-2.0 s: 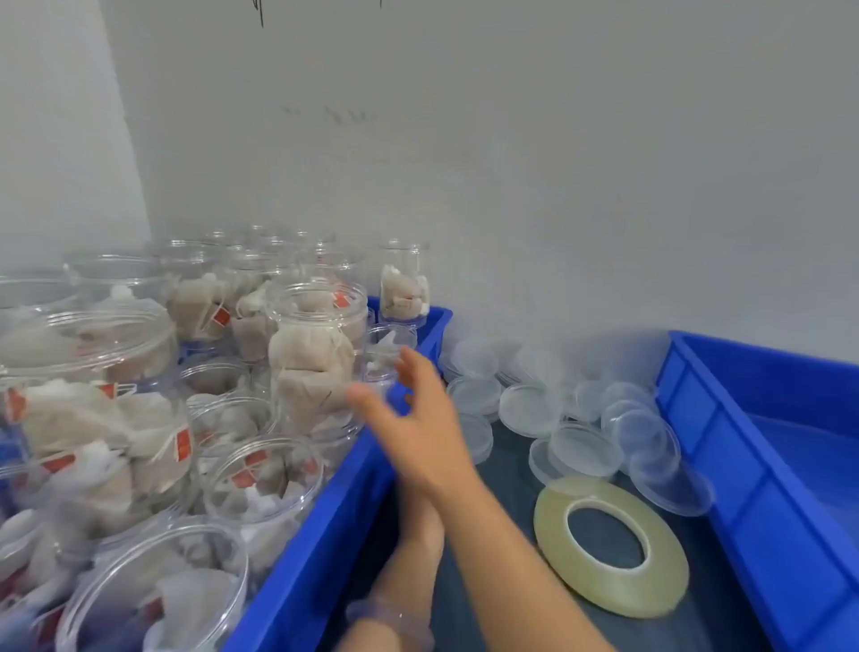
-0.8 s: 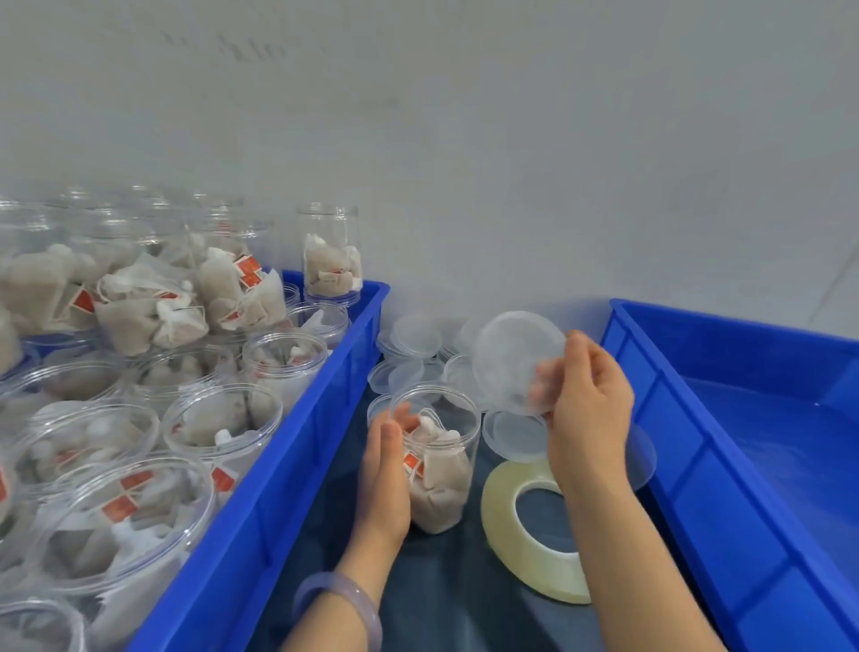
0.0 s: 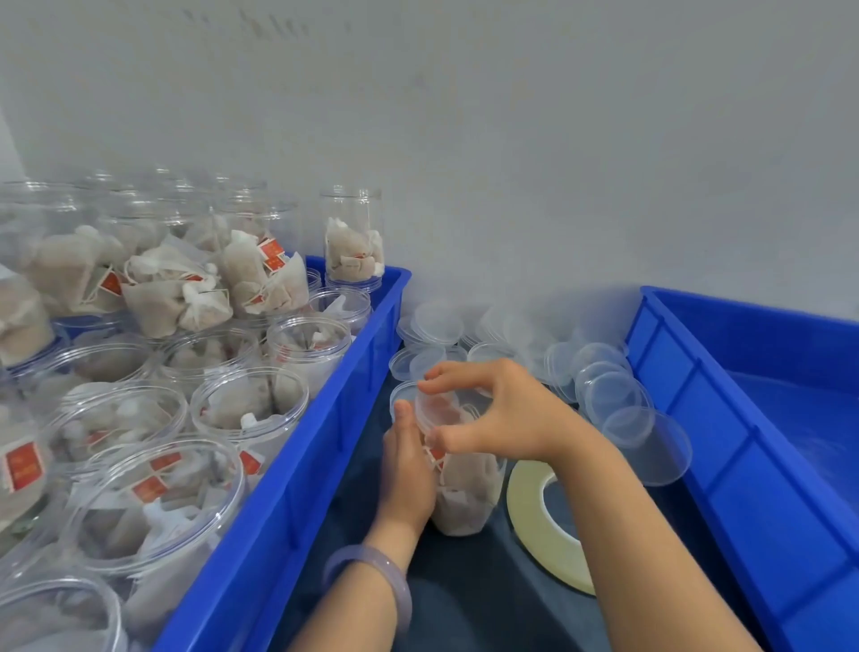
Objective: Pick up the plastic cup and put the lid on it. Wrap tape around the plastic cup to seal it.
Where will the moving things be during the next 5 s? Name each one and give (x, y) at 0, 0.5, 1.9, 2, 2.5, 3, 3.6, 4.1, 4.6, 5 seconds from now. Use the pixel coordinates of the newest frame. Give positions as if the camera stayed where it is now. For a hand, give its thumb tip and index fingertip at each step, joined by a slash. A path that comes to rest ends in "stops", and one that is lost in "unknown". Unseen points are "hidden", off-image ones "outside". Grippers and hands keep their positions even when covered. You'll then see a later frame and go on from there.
clear plastic cup of tea bags: (464, 473) (465, 483) (479, 466) (481, 464) (484, 469) (465, 454) (477, 472) (442, 429) (456, 428) (456, 428)
translucent round lid: (456, 407) (463, 421) (490, 394) (492, 395) (488, 405) (473, 399) (482, 407) (443, 384) (458, 384) (458, 384)
yellowish tape roll: (564, 522) (564, 522) (564, 522) (564, 522) (564, 522) (564, 522) (564, 522) (592, 514) (558, 492) (571, 508)
left hand: (398, 389)/(459, 403) (415, 382)/(473, 400) (529, 481)/(481, 413) (529, 485)/(480, 406) (527, 492)/(485, 412) (512, 471)/(464, 397) (505, 485)/(474, 405) (491, 481)/(393, 419) (511, 514)/(507, 470) (483, 484)/(502, 499)
right hand: (423, 440)/(410, 389) (417, 468)/(441, 376) (445, 406)/(451, 361) (451, 411)/(454, 360) (444, 437)/(467, 365) (436, 417)/(468, 373) (442, 424)/(464, 350) (514, 579)/(539, 481) (509, 531)/(514, 473) (502, 522)/(503, 476)

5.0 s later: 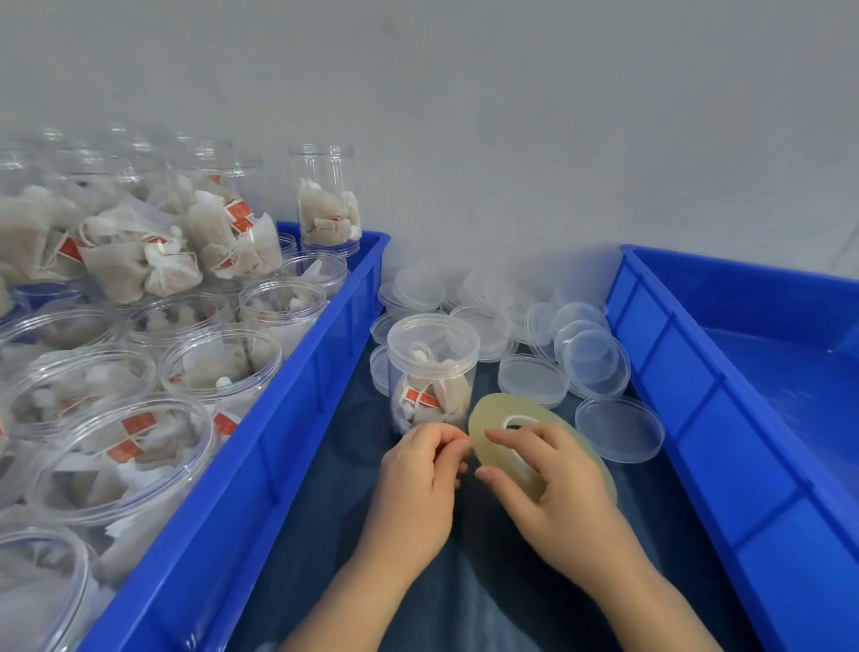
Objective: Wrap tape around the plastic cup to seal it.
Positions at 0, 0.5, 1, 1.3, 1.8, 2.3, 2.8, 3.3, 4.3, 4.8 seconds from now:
clear plastic cup of tea bags: (431, 384) (435, 387) (441, 399) (443, 398) (433, 403) (431, 432) (443, 431) (427, 419) (442, 412) (450, 438)
translucent round lid: (434, 343) (434, 343) (441, 349) (442, 347) (430, 349) (434, 356) (457, 358) (431, 349) (435, 350) (449, 364)
yellowish tape roll: (540, 453) (538, 373) (558, 378) (550, 378) (530, 373) (536, 354) (552, 376) (544, 392) (537, 377) (540, 367)
left hand: (459, 437)/(477, 450) (487, 383)/(450, 308) (497, 421)/(442, 347) (490, 396)/(440, 345) (465, 394)/(431, 349) (439, 381)/(425, 344) (490, 394)/(451, 310) (463, 381)/(430, 321) (483, 391)/(435, 293) (493, 420)/(469, 339)
right hand: (477, 473)/(479, 430) (489, 379)/(484, 388) (475, 382)/(473, 387) (476, 378)/(472, 385) (463, 386)/(502, 354) (489, 369)/(485, 344) (496, 379)/(488, 367) (480, 377)/(470, 374) (476, 401)/(481, 340) (500, 388)/(488, 342)

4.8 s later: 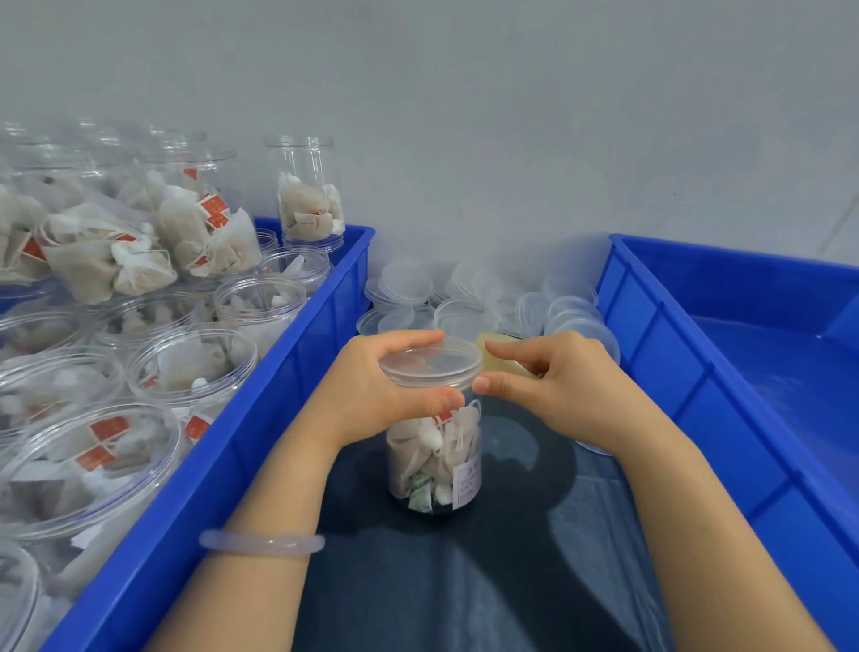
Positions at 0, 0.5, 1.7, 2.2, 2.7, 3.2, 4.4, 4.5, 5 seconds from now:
clear plastic cup of tea bags: (434, 434) (428, 436) (422, 433) (432, 419) (430, 412) stops
yellowish tape roll: (517, 360) (515, 372) (528, 394) (541, 370) (520, 392) (532, 375) (556, 376) stops
left hand: (475, 415)/(451, 333) (497, 394)/(475, 339) (465, 416)/(467, 378) (478, 381)/(489, 331) (474, 379)/(487, 327) (487, 369)/(488, 334) (483, 362)/(478, 351) (481, 364)/(478, 351) (473, 399)/(481, 359)
right hand: (479, 383)/(471, 336) (467, 374)/(473, 354) (452, 410)/(483, 368) (473, 374)/(488, 384) (462, 374)/(473, 386) (469, 373)/(477, 387) (493, 382)/(488, 389) (490, 386)/(487, 393) (491, 389)/(475, 389)

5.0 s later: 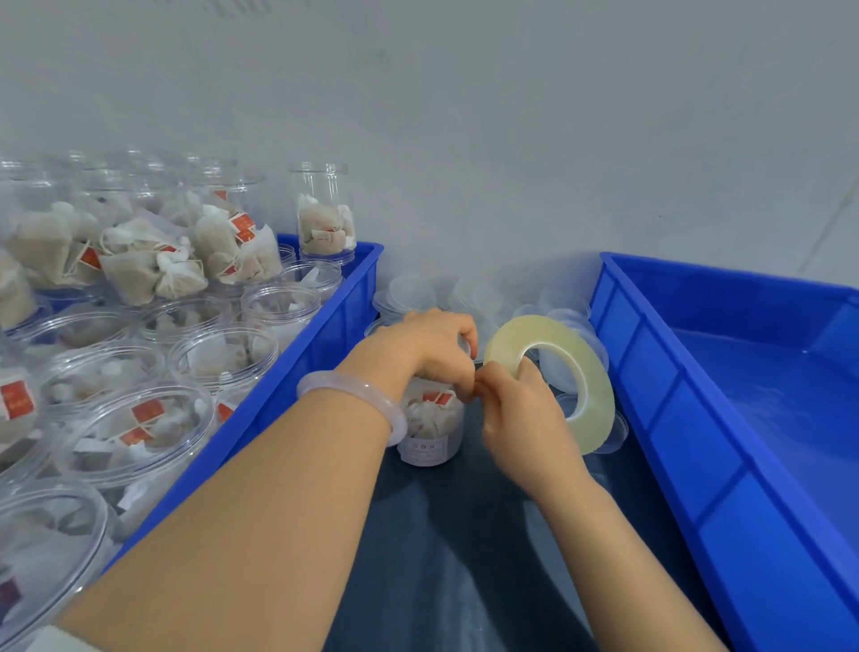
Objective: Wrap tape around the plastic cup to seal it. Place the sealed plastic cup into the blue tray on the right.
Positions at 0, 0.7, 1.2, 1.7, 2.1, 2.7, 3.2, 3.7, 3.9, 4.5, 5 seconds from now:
clear plastic cup of tea bags: (431, 406) (436, 417) (433, 408) (430, 400) (419, 391) (420, 402) (420, 404) (547, 280) (702, 230) (660, 331) (646, 286)
translucent round lid: hidden hidden hidden hidden (418, 343) (421, 350) (421, 352) (548, 216) (713, 166) (663, 283) (651, 261)
yellowish tape roll: (549, 384) (572, 386) (529, 407) (547, 420) (531, 436) (546, 453) stops
left hand: (468, 396)/(475, 360) (460, 374)/(469, 365) (461, 337)/(462, 336) (474, 355)/(466, 352) (357, 308)/(365, 298) (391, 289)/(425, 317) (391, 306)/(415, 318) (509, 168)/(512, 188) (685, 161)/(692, 176) (662, 291)/(664, 289) (640, 298)/(619, 297)
right hand: (483, 386)/(469, 387) (488, 392)/(467, 387) (455, 422)/(429, 417) (477, 414)/(473, 422) (453, 443)/(477, 370) (443, 294)/(430, 303) (439, 305)/(418, 321) (587, 187)/(560, 179) (783, 141)/(748, 131) (699, 272)/(696, 291) (636, 291)/(620, 314)

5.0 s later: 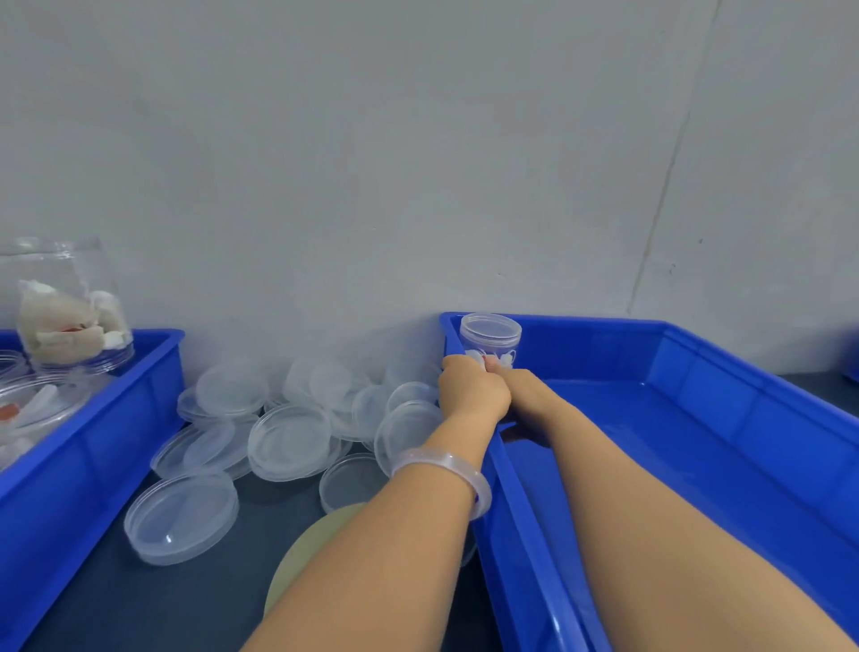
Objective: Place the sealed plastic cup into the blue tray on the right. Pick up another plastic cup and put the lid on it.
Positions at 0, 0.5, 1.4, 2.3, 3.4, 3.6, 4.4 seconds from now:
clear plastic cup of tea bags: outside outside outside (189, 551) (174, 618) (185, 609) (182, 622)
translucent round lid: hidden (403, 449) (403, 449) (403, 449) (130, 542) (137, 540) (126, 553)
left hand: (483, 372)/(464, 369) (365, 359)/(372, 339) outside (126, 475)/(185, 470) (36, 548)/(190, 499) (56, 545)/(191, 507) (54, 556)/(192, 529)
right hand: (478, 364)/(466, 391) (396, 353)/(402, 356) outside (148, 625)/(169, 529) (61, 608)/(130, 540) (77, 605)/(117, 519) (46, 602)/(85, 516)

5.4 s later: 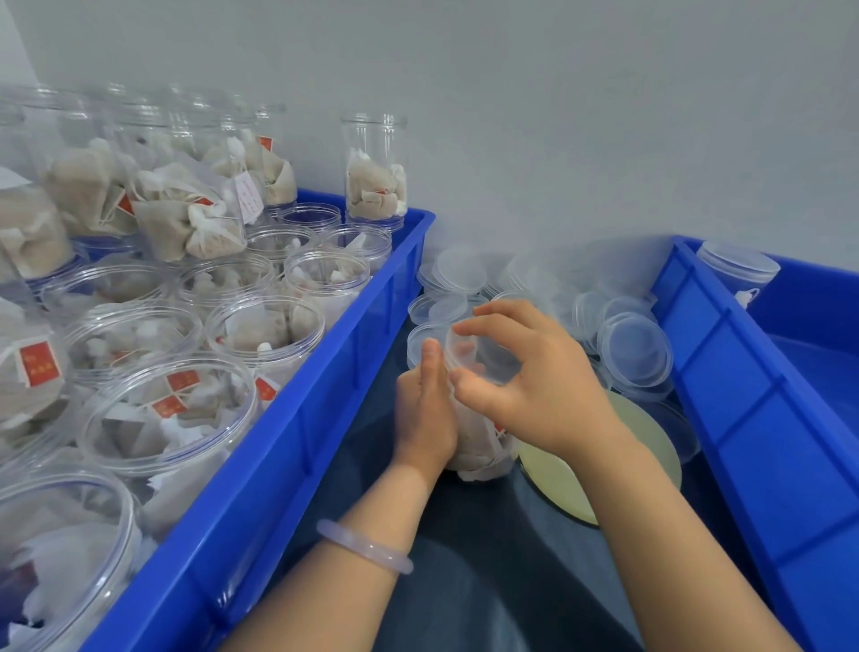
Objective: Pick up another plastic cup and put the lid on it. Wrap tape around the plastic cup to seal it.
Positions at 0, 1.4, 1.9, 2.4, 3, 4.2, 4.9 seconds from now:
clear plastic cup of tea bags: (483, 413) (504, 413) (494, 402) (492, 400) (457, 376) (473, 385) (473, 385)
translucent round lid: (487, 350) (512, 347) (500, 342) (495, 341) (460, 324) (478, 333) (478, 333)
left hand: (426, 337)/(480, 368) (535, 428)/(500, 364) (523, 421)/(492, 366) (520, 411)/(499, 367) (501, 391)/(441, 332) (548, 471)/(533, 444) (526, 458)/(520, 466)
right hand: (440, 371)/(448, 328) (478, 367)/(491, 310) (449, 361)/(495, 306) (442, 357)/(493, 300) (547, 325)/(569, 321) (563, 410)/(572, 394) (531, 499)/(551, 422)

